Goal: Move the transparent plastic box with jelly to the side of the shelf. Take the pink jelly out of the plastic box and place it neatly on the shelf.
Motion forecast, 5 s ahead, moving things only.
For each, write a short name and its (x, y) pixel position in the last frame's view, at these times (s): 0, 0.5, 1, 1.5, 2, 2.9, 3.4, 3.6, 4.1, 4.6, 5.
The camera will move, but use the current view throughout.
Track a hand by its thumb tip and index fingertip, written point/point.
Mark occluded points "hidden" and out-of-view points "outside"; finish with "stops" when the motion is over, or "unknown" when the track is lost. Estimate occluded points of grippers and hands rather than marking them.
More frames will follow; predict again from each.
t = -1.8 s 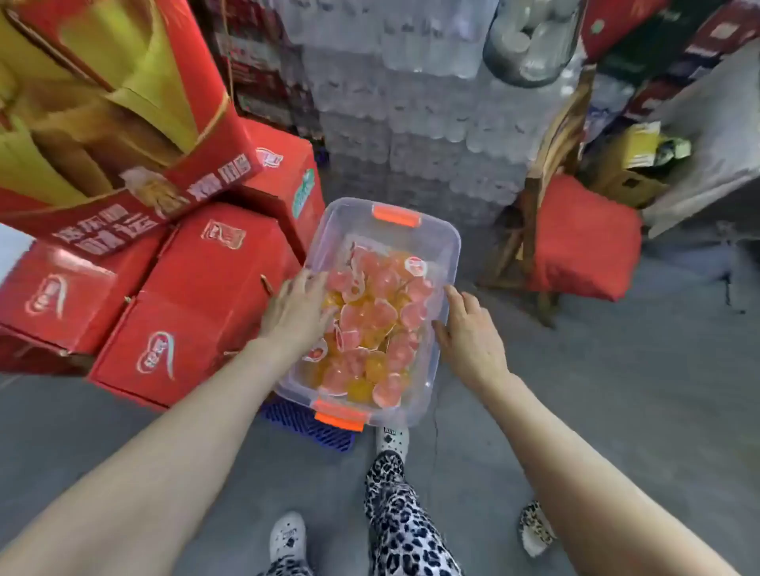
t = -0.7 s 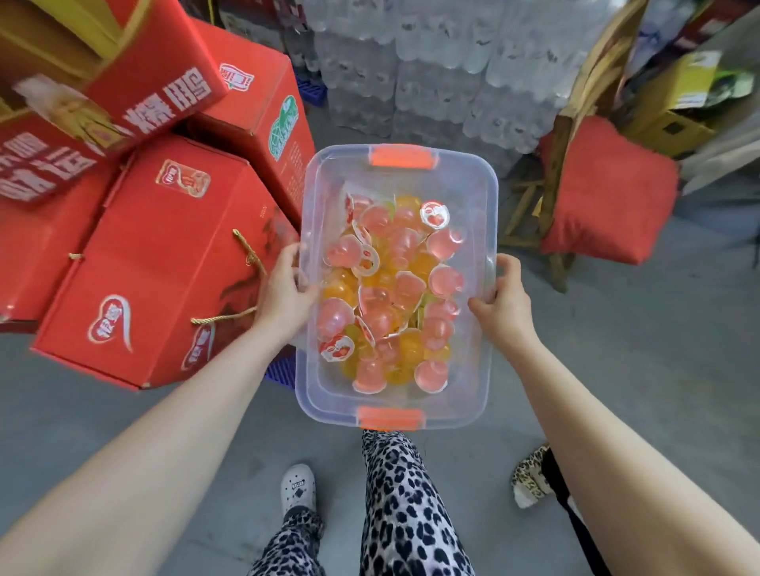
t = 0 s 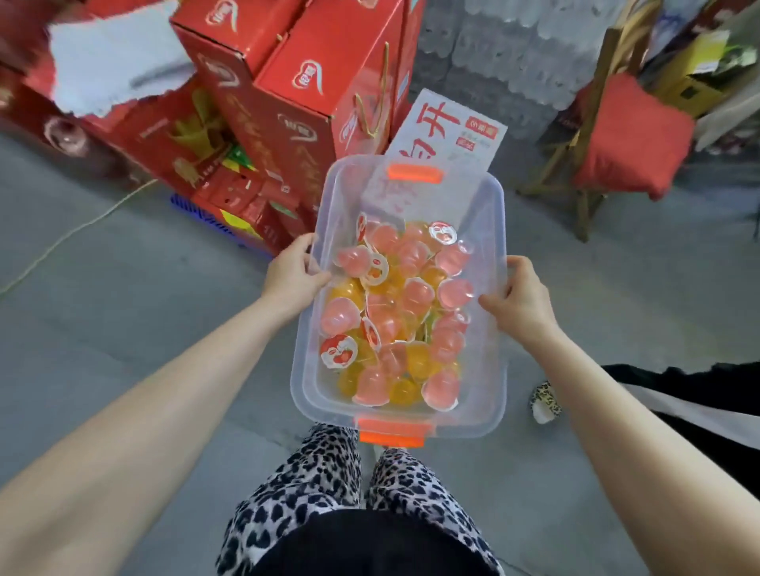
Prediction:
transparent plastic box with orange latches: (404, 297) (221, 452) outside outside outside outside outside outside outside outside outside
left hand: (329, 272)/(318, 233) (111, 525)/(67, 494) outside outside outside outside unknown
right hand: (485, 297)/(499, 266) (291, 397)/(282, 353) outside outside outside outside unknown

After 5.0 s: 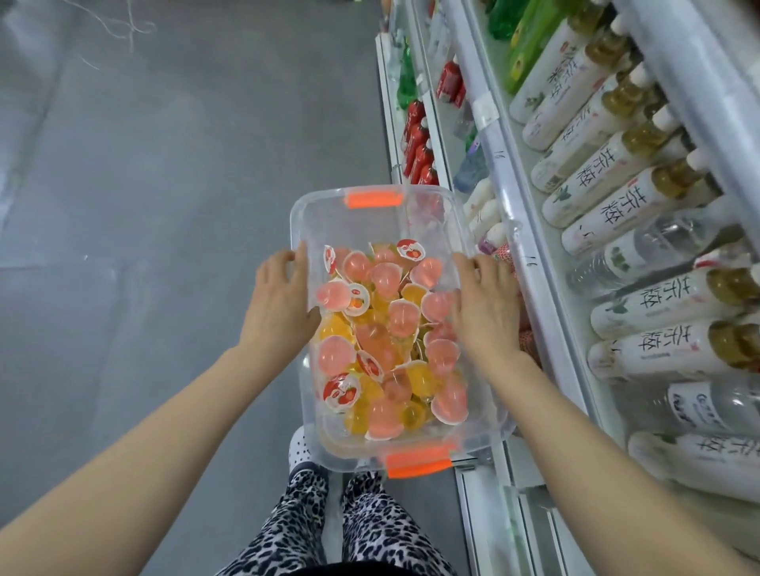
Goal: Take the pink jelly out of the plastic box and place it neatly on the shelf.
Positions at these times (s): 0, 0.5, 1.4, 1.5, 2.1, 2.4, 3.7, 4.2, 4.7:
transparent plastic box with orange latches: (395, 328) (390, 305) stops
pink jelly cup: (403, 317) (401, 323) (525, 468) (574, 540) outside outside outside stops
pink jelly cup: (334, 295) (358, 325) (413, 393) (449, 438) outside outside outside outside outside
left hand: (321, 303)/(306, 249) (325, 298)/(329, 288) (418, 429)/(419, 369) (446, 479)/(457, 425) outside outside outside outside outside
right hand: (462, 295)/(459, 262) (385, 325)/(393, 309) (490, 470)/(537, 440) (531, 535)/(588, 509) outside outside outside outside outside

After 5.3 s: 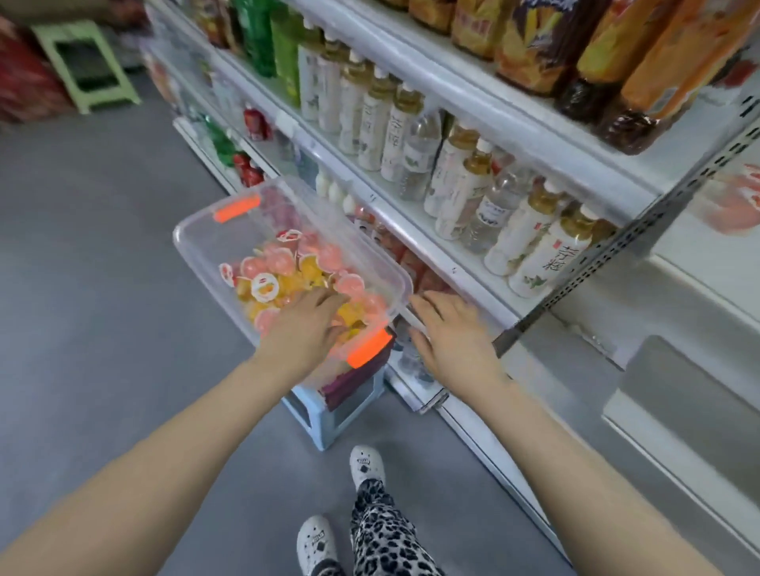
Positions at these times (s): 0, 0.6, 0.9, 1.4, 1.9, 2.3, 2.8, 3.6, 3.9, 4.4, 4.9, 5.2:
pink jelly cup: hidden hidden hidden (342, 272) (357, 265) (436, 297) outside (759, 237) (739, 217) (747, 215) stops
pink jelly cup: hidden hidden hidden (312, 316) (306, 306) (361, 314) (590, 363) (722, 263) (711, 248) (717, 237) (733, 233) (732, 240)
left hand: (337, 336)/(341, 304) (280, 305)/(278, 281) (286, 305)/(283, 282) (312, 329)/(319, 298) (313, 324)/(310, 283) (368, 338)/(360, 300) (602, 394)/(599, 342) (755, 287)/(717, 248) (737, 268)/(705, 234) (744, 255)/(710, 231) (741, 245)/(722, 187) (727, 277)/(741, 213)
right hand: (415, 328)/(417, 303) (311, 316)/(329, 314) (312, 315)/(328, 313) (336, 282)/(347, 259) (343, 277)/(359, 256) (418, 305)/(431, 279) (713, 370)/(740, 339) (738, 249)/(746, 235) (722, 230)/(723, 215) (745, 233)/(748, 206) outside outside

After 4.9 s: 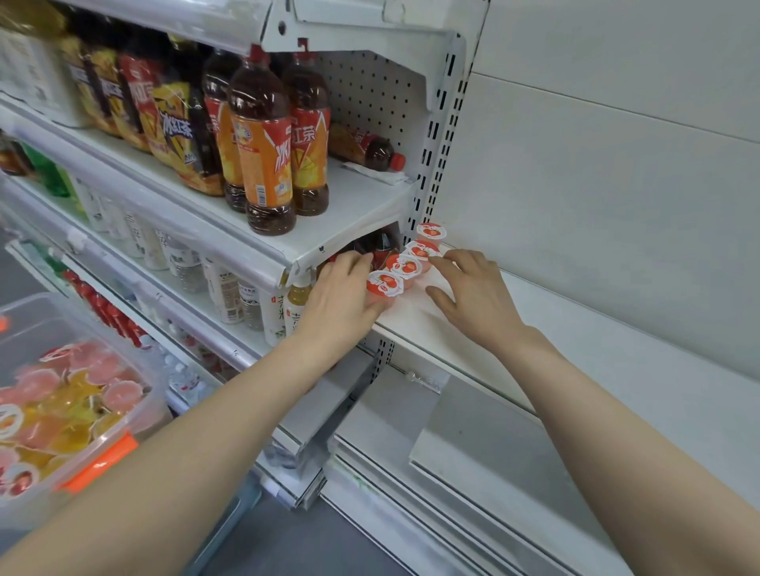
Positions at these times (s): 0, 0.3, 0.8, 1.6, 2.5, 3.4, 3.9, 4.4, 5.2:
pink jelly cup: hidden hidden hidden (80, 390) (78, 393) (95, 399) (95, 381) (196, 417) (506, 307)
pink jelly cup: hidden hidden hidden hidden hidden (45, 427) (8, 402) (117, 427) (428, 335)
left hand: (388, 296)/(367, 251) (354, 328)/(351, 274) (113, 419)/(121, 365) outside (34, 427)/(24, 417) (37, 442)/(34, 411) (12, 416)/(17, 378) (122, 455)/(140, 404) (445, 354)/(435, 306)
right hand: (437, 292)/(438, 264) (418, 322)/(430, 292) (202, 443)/(236, 398) (77, 399)/(92, 382) (80, 413)/(77, 374) (88, 420)/(103, 384) (82, 400)/(107, 362) (183, 435)/(214, 386) (487, 311)/(503, 294)

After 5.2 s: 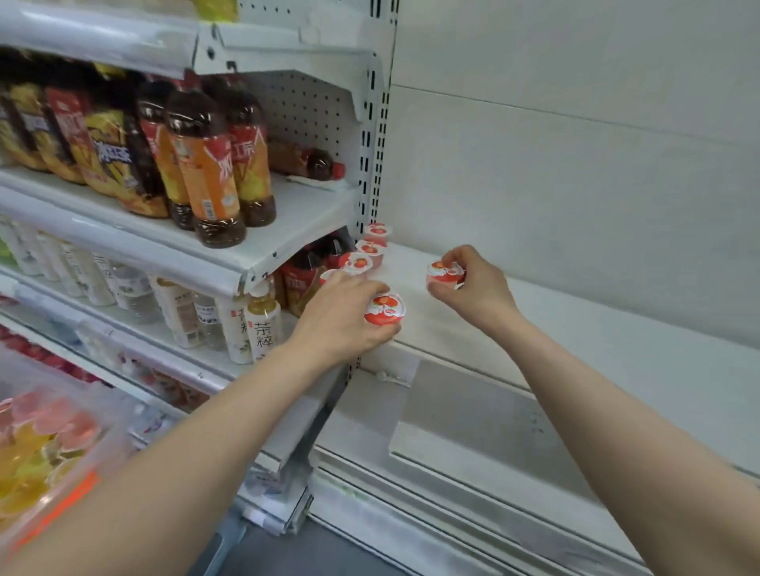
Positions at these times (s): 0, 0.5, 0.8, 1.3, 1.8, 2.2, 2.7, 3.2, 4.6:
pink jelly cup: (445, 276) (416, 248) (408, 237) stops
pink jelly cup: (384, 310) (392, 273) (391, 270) (403, 259) stops
left hand: (400, 323)/(386, 285) (408, 279)/(392, 262) (406, 275)/(391, 254) (417, 266)/(400, 250) (420, 268)/(398, 245) (395, 265)/(384, 239) (208, 382)/(207, 345) outside outside
right hand: (432, 283)/(443, 267) (408, 256)/(414, 244) (401, 246)/(407, 234) (425, 245)/(424, 223) (437, 248)/(435, 227) (436, 259)/(434, 234) (287, 368)/(294, 334) (73, 470)/(77, 442) (35, 461)/(11, 443)

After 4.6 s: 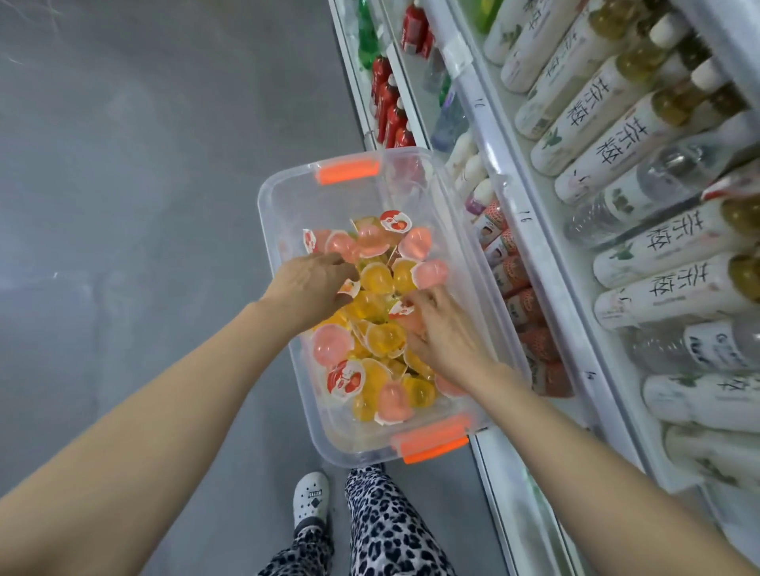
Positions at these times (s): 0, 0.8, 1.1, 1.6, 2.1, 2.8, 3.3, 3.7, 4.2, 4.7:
pink jelly cup: (406, 314) (470, 406) outside outside hidden outside outside outside outside hidden
pink jelly cup: (347, 286) (361, 385) (429, 486) outside outside outside outside outside hidden hidden
left hand: (353, 292)/(357, 273) (364, 381)/(356, 334) (425, 470)/(440, 396) outside outside outside outside outside outside (348, 377)/(357, 345)
right hand: (413, 334)/(405, 296) (449, 393)/(473, 378) (530, 526)/(572, 523) outside outside outside outside outside outside (490, 471)/(499, 431)

